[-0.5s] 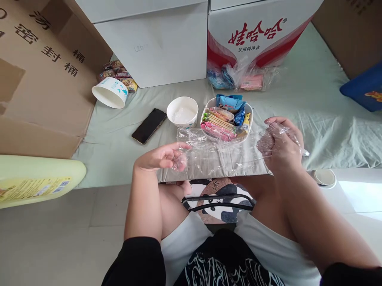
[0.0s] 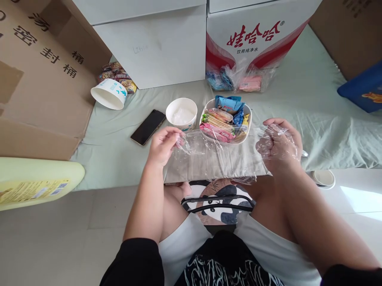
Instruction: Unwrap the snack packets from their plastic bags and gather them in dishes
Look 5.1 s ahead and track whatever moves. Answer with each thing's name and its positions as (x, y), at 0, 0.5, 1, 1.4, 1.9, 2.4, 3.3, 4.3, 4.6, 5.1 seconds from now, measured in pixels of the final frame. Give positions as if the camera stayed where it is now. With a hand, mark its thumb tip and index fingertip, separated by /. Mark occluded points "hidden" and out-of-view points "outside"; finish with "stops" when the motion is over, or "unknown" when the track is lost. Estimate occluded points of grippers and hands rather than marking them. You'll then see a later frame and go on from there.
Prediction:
clear plastic bag: (230, 155) (224, 156) (211, 157) (214, 157) (218, 156) (224, 212) (217, 145) (209, 155) (213, 146) (218, 154)
left hand: (183, 136)/(179, 134) (176, 140)/(173, 137) (163, 134)/(158, 137) (162, 134)/(157, 141) (173, 141)/(166, 134) (194, 156)/(199, 145) (204, 142)/(205, 142) (203, 146)/(198, 143) (205, 147)/(200, 140) (194, 141)/(195, 146)
right hand: (262, 123)/(266, 126) (249, 132)/(250, 131) (258, 136)/(255, 135) (267, 134)/(262, 139) (270, 153)/(259, 136) (211, 174)/(208, 164) (225, 145)/(227, 145) (224, 148)/(232, 133) (227, 145)/(232, 136) (240, 141)/(234, 145)

